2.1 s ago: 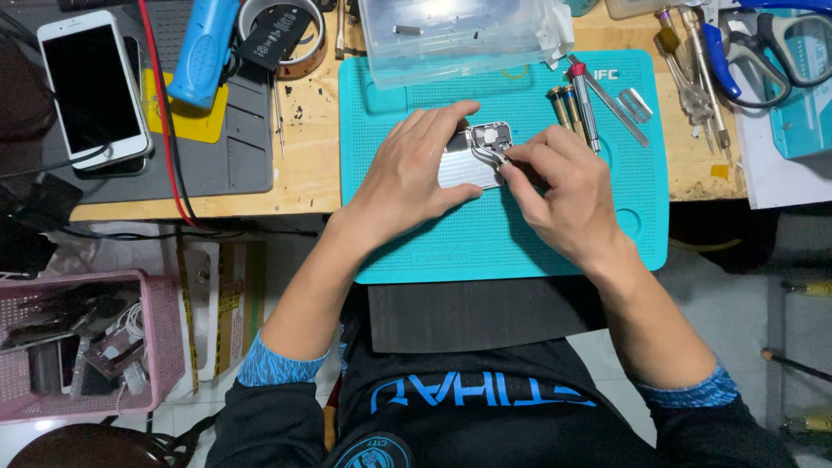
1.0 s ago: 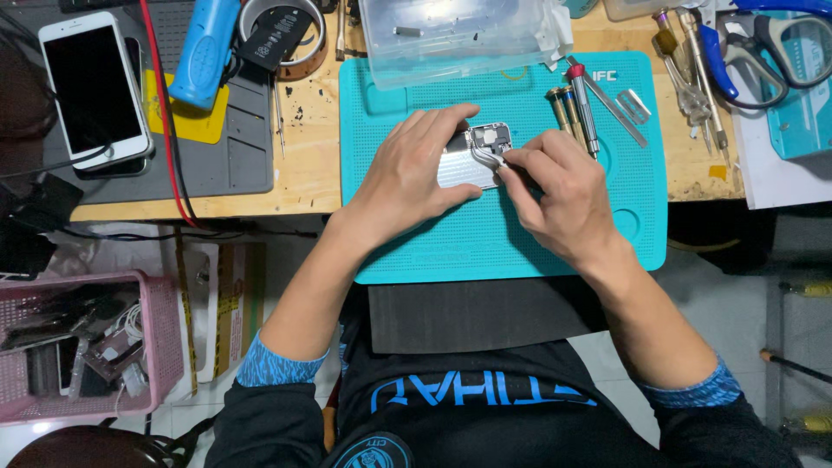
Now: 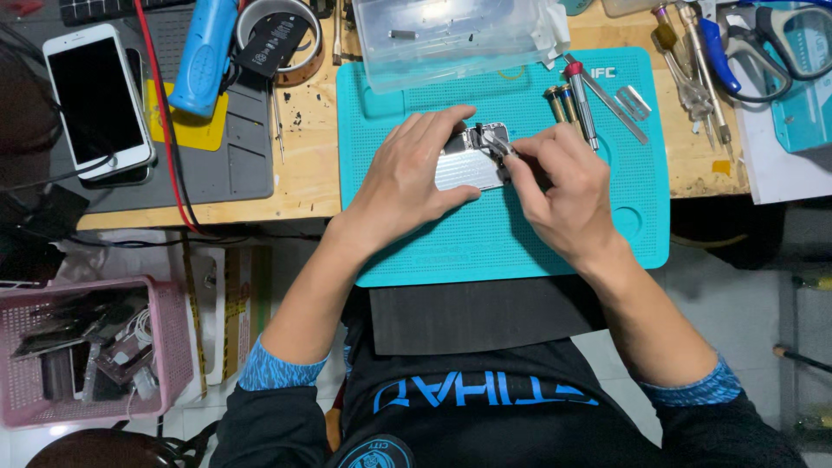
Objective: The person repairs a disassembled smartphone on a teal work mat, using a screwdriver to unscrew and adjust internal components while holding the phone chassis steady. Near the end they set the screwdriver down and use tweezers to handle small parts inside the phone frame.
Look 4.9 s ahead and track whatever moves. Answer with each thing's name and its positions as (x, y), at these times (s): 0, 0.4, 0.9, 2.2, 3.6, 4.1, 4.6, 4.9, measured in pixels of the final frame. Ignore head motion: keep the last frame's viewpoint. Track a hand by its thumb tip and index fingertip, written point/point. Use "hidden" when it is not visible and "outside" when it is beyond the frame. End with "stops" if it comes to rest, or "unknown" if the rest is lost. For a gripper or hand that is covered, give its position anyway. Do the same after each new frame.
curved metal tweezers: (514, 157) (546, 144) (527, 172) (508, 166) (514, 158) (521, 159) (579, 68) (549, 26)
small black phone speaker module: (490, 135) (490, 135) (490, 135) (490, 135) (492, 143) (496, 148) (546, 54) (535, 41)
left hand: (473, 196)/(468, 108) (469, 173)/(469, 112) (472, 128)/(475, 109) (454, 167)/(464, 151) (474, 156)/(466, 150) (470, 153)/(472, 143) (457, 166)/(453, 134) (440, 168)/(434, 137)
right hand: (512, 159)/(516, 149) (544, 149)/(544, 137) (526, 179)/(529, 163) (513, 177)/(500, 154) (525, 167)/(512, 144) (529, 173)/(518, 150) (591, 88)/(591, 73) (564, 39)/(558, 27)

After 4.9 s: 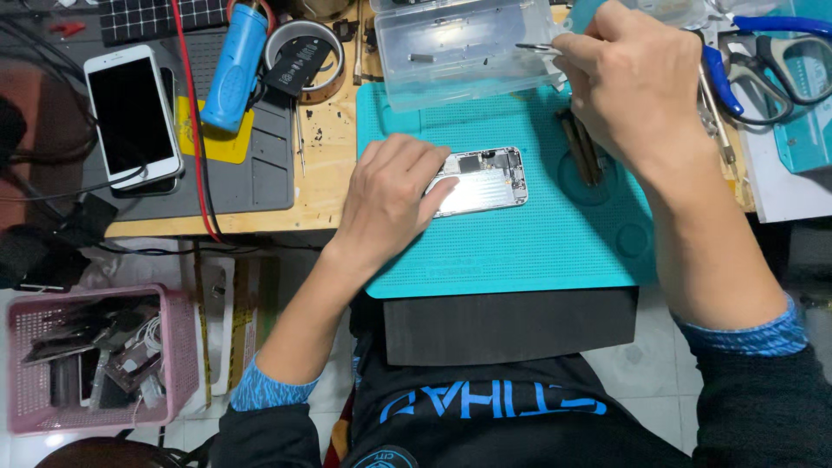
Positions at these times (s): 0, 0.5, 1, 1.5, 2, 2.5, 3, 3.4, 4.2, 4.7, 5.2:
open silver smartphone chassis: (467, 183) (467, 182) (464, 183) (475, 186) (478, 183) (479, 182) (479, 178) (485, 176) (474, 195) stops
curved metal tweezers: (558, 51) (598, 121) (525, 171) (572, 138) (526, 176) (522, 179) (515, 176) (524, 152) (512, 168) stops
small black phone speaker module: (546, 66) (529, 46) stops
left hand: (451, 183)/(446, 154) (464, 209)/(449, 147) (450, 223)/(426, 131) (451, 206)/(450, 148) (472, 186)/(471, 174) (472, 182)/(472, 172) (475, 180)/(471, 172) (475, 176)/(468, 164) (469, 181)/(460, 159) stops
right hand: (572, 63)/(566, 52) (597, 132)/(597, 108) (528, 177)/(527, 163) (565, 142)/(569, 134) (543, 185)/(518, 176) (546, 185)/(519, 178) (545, 185)/(512, 175) (548, 159)/(528, 142) (526, 177)/(525, 163) (519, 179)/(519, 173) (517, 180)/(515, 171)

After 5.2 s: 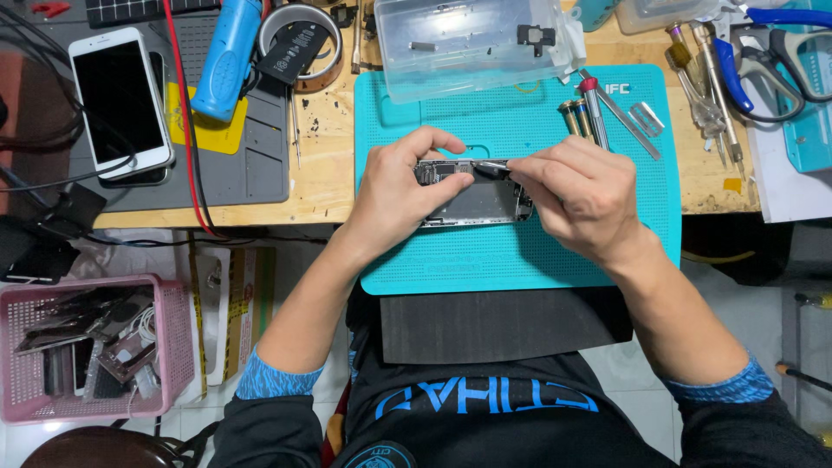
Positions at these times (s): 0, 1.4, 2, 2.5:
open silver smartphone chassis: (472, 192) (472, 193) (469, 188) (448, 191)
curved metal tweezers: (510, 168) (514, 166) (508, 158) (468, 48)
left hand: (468, 179)/(458, 150) (469, 182)/(461, 134) (466, 181)/(455, 131) (440, 182)/(425, 135)
right hand: (518, 175)/(517, 167) (524, 172)/(522, 162) (524, 162)/(514, 157) (484, 56)/(482, 56)

